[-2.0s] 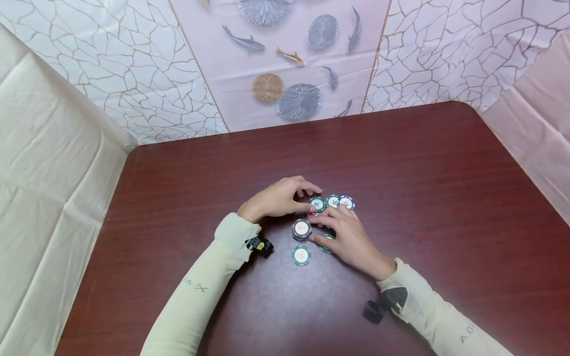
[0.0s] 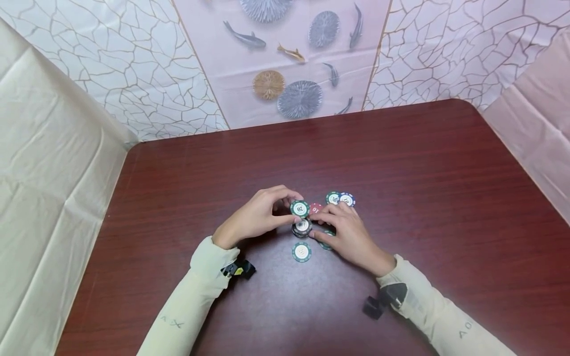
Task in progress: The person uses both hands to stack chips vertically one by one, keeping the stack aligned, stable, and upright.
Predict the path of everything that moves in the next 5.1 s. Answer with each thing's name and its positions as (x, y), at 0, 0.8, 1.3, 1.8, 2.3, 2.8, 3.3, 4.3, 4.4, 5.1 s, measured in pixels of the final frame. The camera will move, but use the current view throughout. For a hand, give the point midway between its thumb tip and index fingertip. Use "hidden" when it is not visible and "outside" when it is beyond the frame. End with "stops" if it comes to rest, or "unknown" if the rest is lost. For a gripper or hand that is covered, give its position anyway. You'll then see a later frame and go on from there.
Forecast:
green poker chip: (300, 209) (301, 222) (302, 223) (302, 223) (303, 223) (303, 223) (303, 223) (303, 223) (303, 223) hidden
green poker chip: (302, 252) (302, 252) (302, 252) (302, 252) (302, 252) (302, 252) (302, 253) (299, 240) (299, 237) (302, 223)
left hand: (307, 211) (308, 225) (309, 225) (309, 221) (301, 234) (306, 250) (310, 251) (307, 241) (307, 238) (309, 224)

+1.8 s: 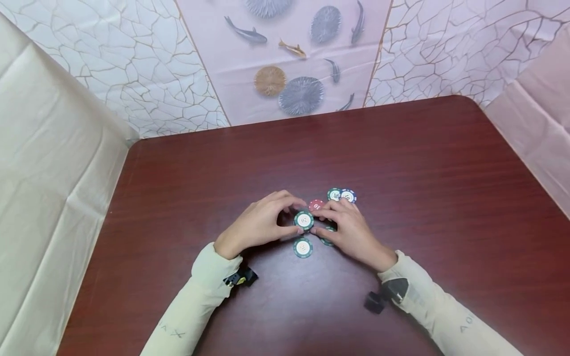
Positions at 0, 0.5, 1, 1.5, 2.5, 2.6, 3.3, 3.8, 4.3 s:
green poker chip: (303, 248) (303, 248) (303, 248) (304, 249) (300, 236) (300, 234) (304, 219) stops
left hand: (311, 217) (303, 230) (307, 247) (311, 248) (308, 237) (309, 235) (311, 221) (312, 222) (313, 203)

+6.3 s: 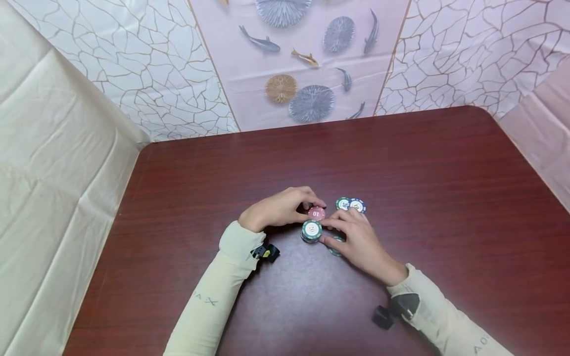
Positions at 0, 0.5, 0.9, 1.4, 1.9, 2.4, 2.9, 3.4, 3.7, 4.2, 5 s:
red poker chip: (316, 214) (314, 211) (308, 208) (305, 213) (311, 227) stops
left hand: (326, 213) (323, 212) (318, 209) (315, 217) (320, 231) (322, 231) (319, 229) (315, 233) (319, 234) stops
right hand: (324, 232) (324, 231) (325, 232) (325, 233) (324, 232) (325, 231) (325, 232) (324, 232) (325, 233) (325, 230) (350, 220)

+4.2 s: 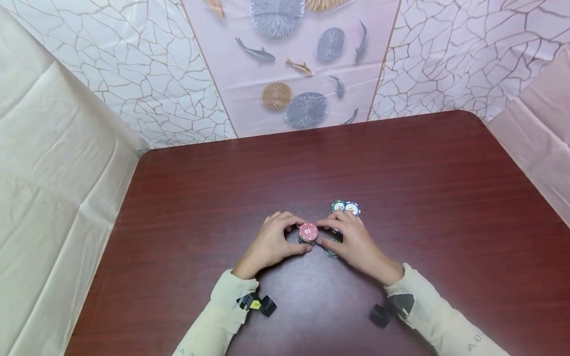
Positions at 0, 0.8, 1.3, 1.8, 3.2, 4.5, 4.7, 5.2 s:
blue and white poker chip: hidden (337, 226) (337, 226) (337, 228) (317, 227) (308, 228) stops
right hand: (321, 232) (345, 221) (341, 226) (340, 226) (322, 227) (316, 226) (329, 215) (356, 205)

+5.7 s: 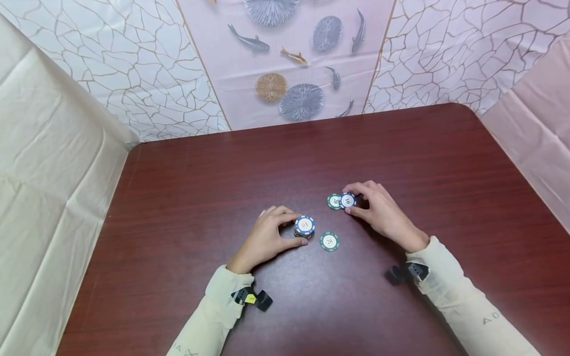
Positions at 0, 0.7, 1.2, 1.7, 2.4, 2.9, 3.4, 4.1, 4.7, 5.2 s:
blue and white poker chip: (348, 200) (347, 202) (341, 210) (321, 222) (312, 222) (306, 223) stops
right hand: (350, 200) (349, 202) (343, 211) (324, 223) (315, 223) (309, 224) (311, 220) (341, 199) (338, 203) (338, 206)

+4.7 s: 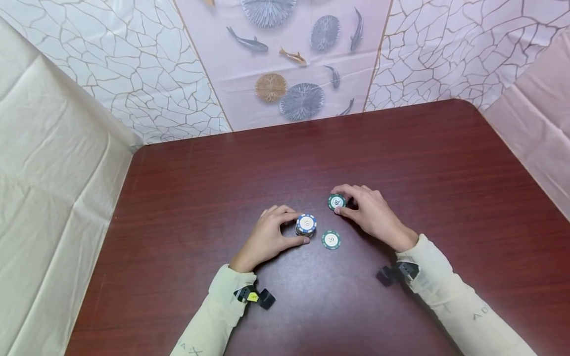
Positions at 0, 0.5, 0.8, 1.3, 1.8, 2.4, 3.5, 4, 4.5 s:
green poker chip: (337, 203) (338, 204) (334, 211) (320, 219) (310, 221) stops
right hand: (338, 201) (339, 205) (335, 211) (322, 220) (312, 221) (308, 222) (331, 232) (330, 239) (330, 240)

